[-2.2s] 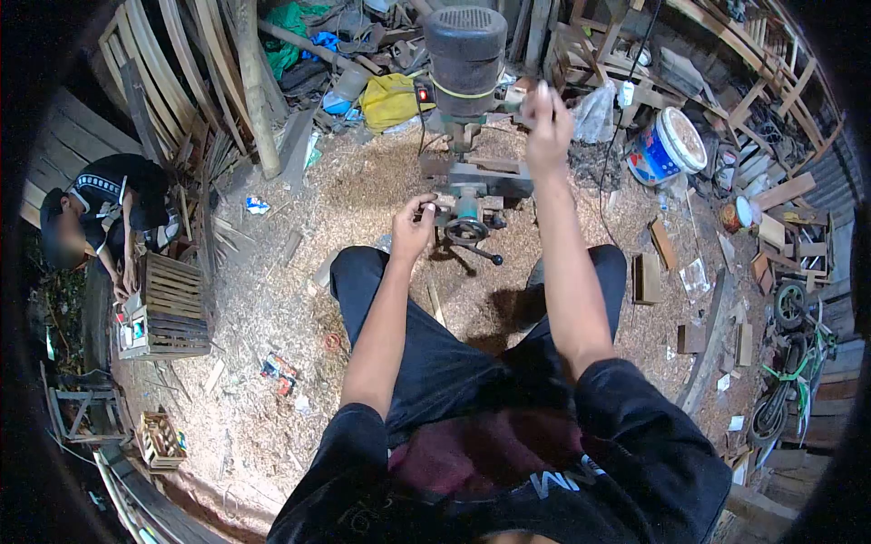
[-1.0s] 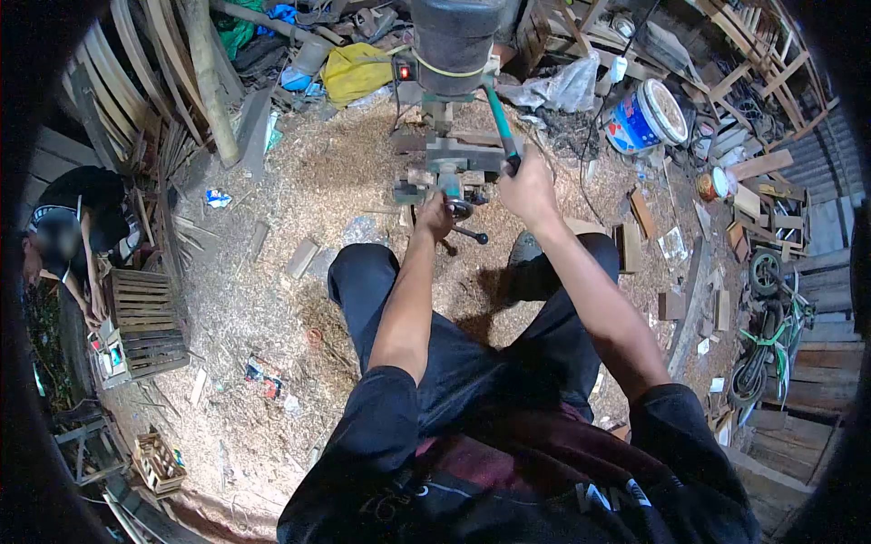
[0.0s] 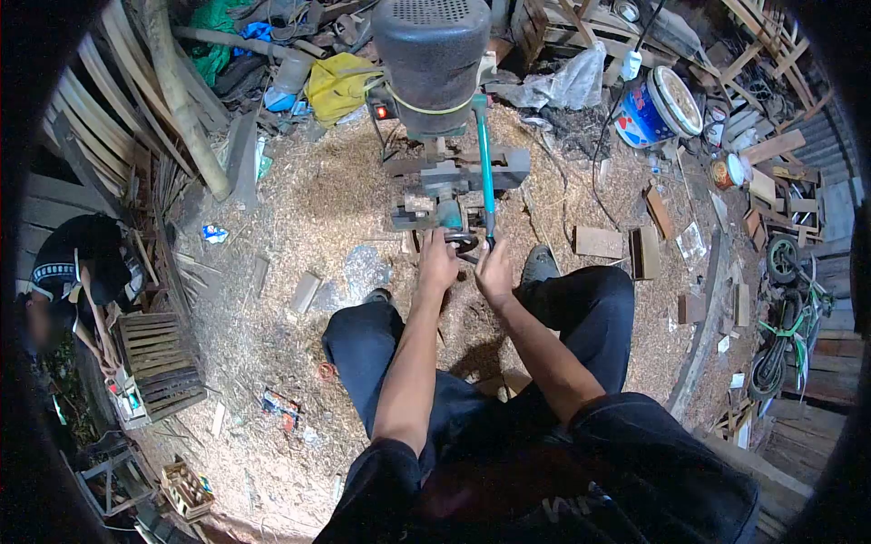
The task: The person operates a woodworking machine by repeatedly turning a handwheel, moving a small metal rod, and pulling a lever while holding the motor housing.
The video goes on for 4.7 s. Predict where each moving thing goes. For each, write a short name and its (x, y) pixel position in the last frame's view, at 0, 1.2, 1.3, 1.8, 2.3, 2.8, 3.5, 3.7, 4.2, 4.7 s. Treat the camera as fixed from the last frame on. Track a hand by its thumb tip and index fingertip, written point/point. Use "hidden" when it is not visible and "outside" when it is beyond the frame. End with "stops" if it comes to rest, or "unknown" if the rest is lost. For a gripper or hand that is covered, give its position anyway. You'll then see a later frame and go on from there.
teal lever with black grip: (486, 166) (495, 28) (495, 28) (495, 28) (495, 28) (495, 28) (531, 24) (530, 20) (531, 55) (526, 123)
left hand: (450, 249)/(445, 230) (440, 250)/(435, 230) (439, 246)/(435, 229) (438, 244)/(436, 229) (417, 173)/(404, 156) outside (465, 43)/outside (471, 46)/outside (471, 25)/outside (470, 38)/outside
right hand: (486, 244)/(497, 230) (512, 171)/(518, 167) (495, 232)/(505, 231) (485, 267)/(491, 269) (513, 151)/(520, 144) outside outside outside outside (606, 139)/(560, 183)

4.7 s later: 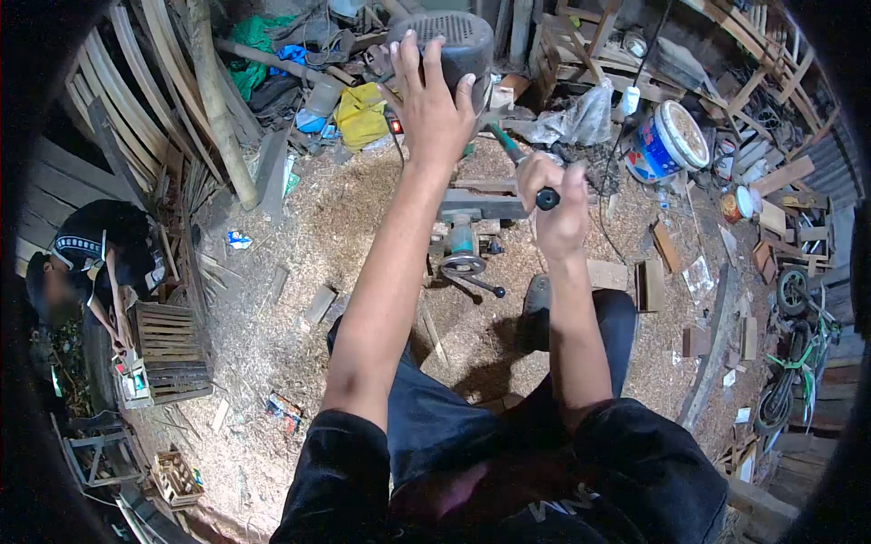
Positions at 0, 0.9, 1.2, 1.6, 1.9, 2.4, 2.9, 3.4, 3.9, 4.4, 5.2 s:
teal lever with black grip: (514, 154) (512, 154) (518, 174) (509, 193) (502, 196) (496, 200) (493, 199) (497, 194) (500, 76) stops
left hand: (469, 83)/(440, 43) (465, 260)/(461, 255) (466, 260)/(461, 255) (464, 260)/(461, 253) (464, 259)/(461, 254) (465, 257)/(461, 254) (465, 259)/(462, 255) (457, 267)/(454, 251) (453, 278)/(444, 259) (455, 271)/(443, 250) (441, 84)/(403, 51)
right hand: (563, 162)/(534, 201) (517, 189)/(531, 196) (515, 219)/(533, 222) (500, 246)/(515, 246) (495, 253)/(511, 252) (489, 263)/(501, 259) (485, 262)/(495, 258) (497, 257)/(506, 236) (526, 136)/(546, 111) (488, 296)/(503, 291) (512, 57)/(522, 54)

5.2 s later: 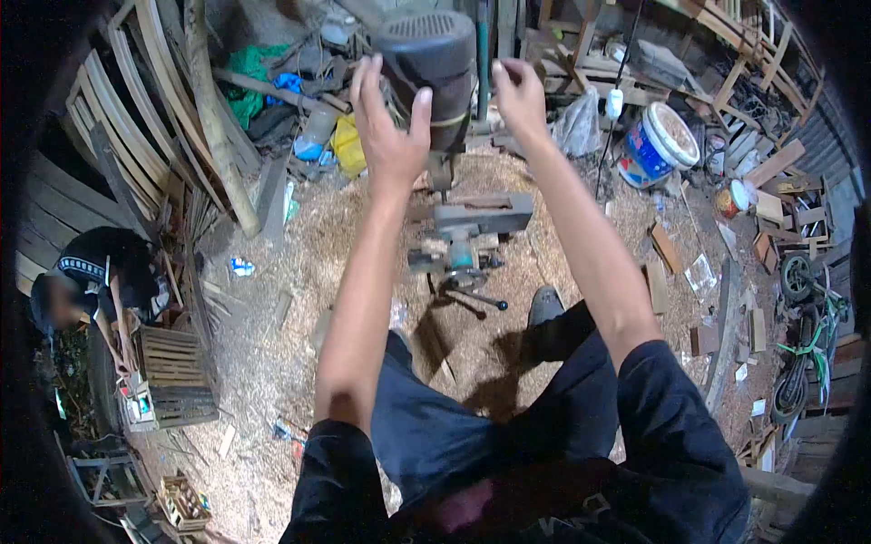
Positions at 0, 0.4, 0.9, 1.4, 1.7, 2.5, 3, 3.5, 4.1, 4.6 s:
teal lever with black grip: (483, 57) (484, 52) (497, 94) (507, 189) (491, 209) (484, 88) (484, 88) (484, 88) (484, 88) (489, 58)
left hand: (428, 97)/(391, 68) (444, 49)/(425, 32) (442, 94)/(417, 49) (443, 227)/(419, 192) (453, 259)/(433, 230) (453, 288)/(439, 266) (458, 293)/(441, 267) (460, 292)/(443, 266) (442, 48)/(411, 23) (445, 53)/(413, 29)
right hand: (494, 69)/(504, 66) outside (512, 18)/(494, 43) (525, 225)/(511, 231) (497, 310)/(497, 309) (507, 103)/(509, 93) (500, 306)/(505, 311) (501, 299)/(511, 308) (488, 17)/(498, 26) outside

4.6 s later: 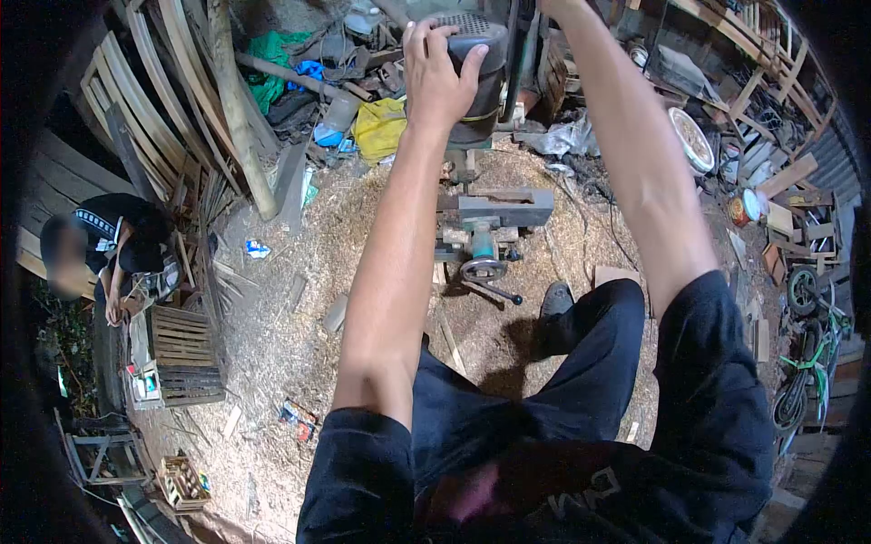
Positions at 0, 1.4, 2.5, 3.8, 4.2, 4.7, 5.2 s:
teal lever with black grip: (521, 57) (536, 123) (512, 152) (507, 208) (508, 208) (508, 205) (514, 196)
left hand: (482, 49)/(452, 25) (482, 121)/(445, 74) (488, 265)/(484, 256) (487, 264)/(484, 258) (484, 263)/(483, 257) (487, 264)/(486, 258) (477, 265)/(475, 254)
right hand: outside (554, 93)/(553, 127) (527, 170)/(541, 182) (508, 266)/(526, 251) (503, 267)/(518, 257) (503, 268)/(514, 256) (519, 264)/(519, 242)

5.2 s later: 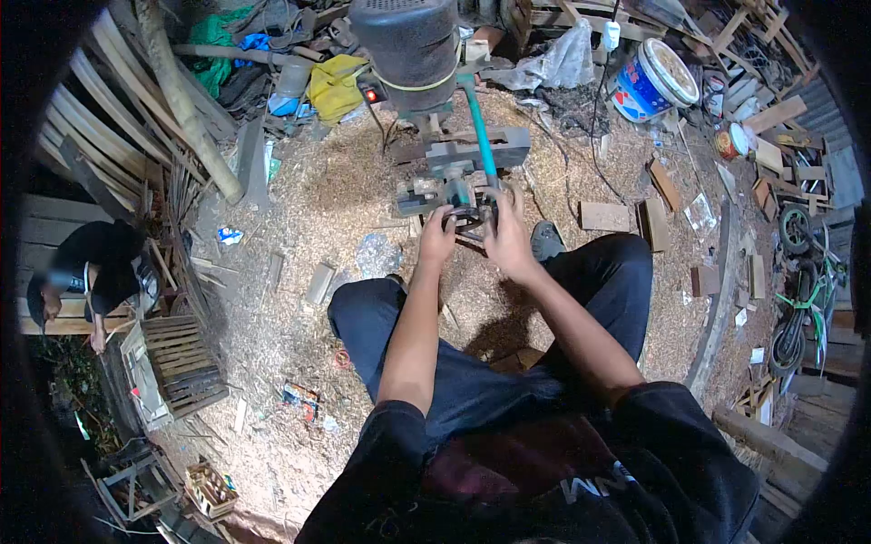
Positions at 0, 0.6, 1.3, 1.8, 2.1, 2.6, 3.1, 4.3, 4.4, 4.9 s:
teal lever with black grip: (482, 139) (466, 35) stops
left hand: (452, 217)/(449, 205) (457, 233)/(440, 206) (429, 189)/(404, 156) (381, 112)/(348, 62) (380, 116)/(347, 66) (409, 177)/(390, 160) (469, 217)/(446, 207) stops
right hand: (496, 213)/(493, 189) (509, 141)/(511, 140) (474, 179)/(477, 173) (482, 195)/(489, 192) (476, 203)/(480, 200) (484, 210)/(486, 206) (499, 234)/(514, 240) (486, 238)/(499, 248) stops

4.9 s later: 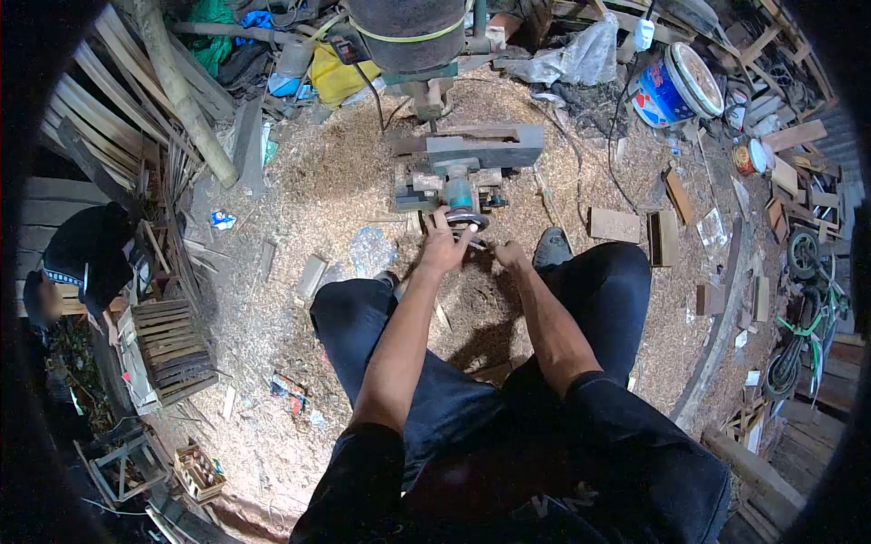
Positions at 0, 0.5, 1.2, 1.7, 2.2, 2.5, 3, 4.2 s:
round metal handwheel: (464, 220) (463, 221) (464, 222) (466, 222) (451, 229) (455, 219) (454, 219) (456, 245)
left hand: (472, 227)/(442, 206) (472, 227)/(442, 207) (467, 226)/(446, 210) (454, 222)/(444, 213) (437, 211)/(432, 212) (443, 207)/(453, 214) (438, 204)/(443, 217) (419, 205)/(405, 182)
right hand: (488, 242)/(502, 254) (488, 244)/(504, 251) (487, 245)/(503, 252) (492, 208)/(498, 210) (454, 208)/(478, 207) (455, 206)/(473, 200) (456, 205)/(472, 206) (474, 180)/(481, 171)

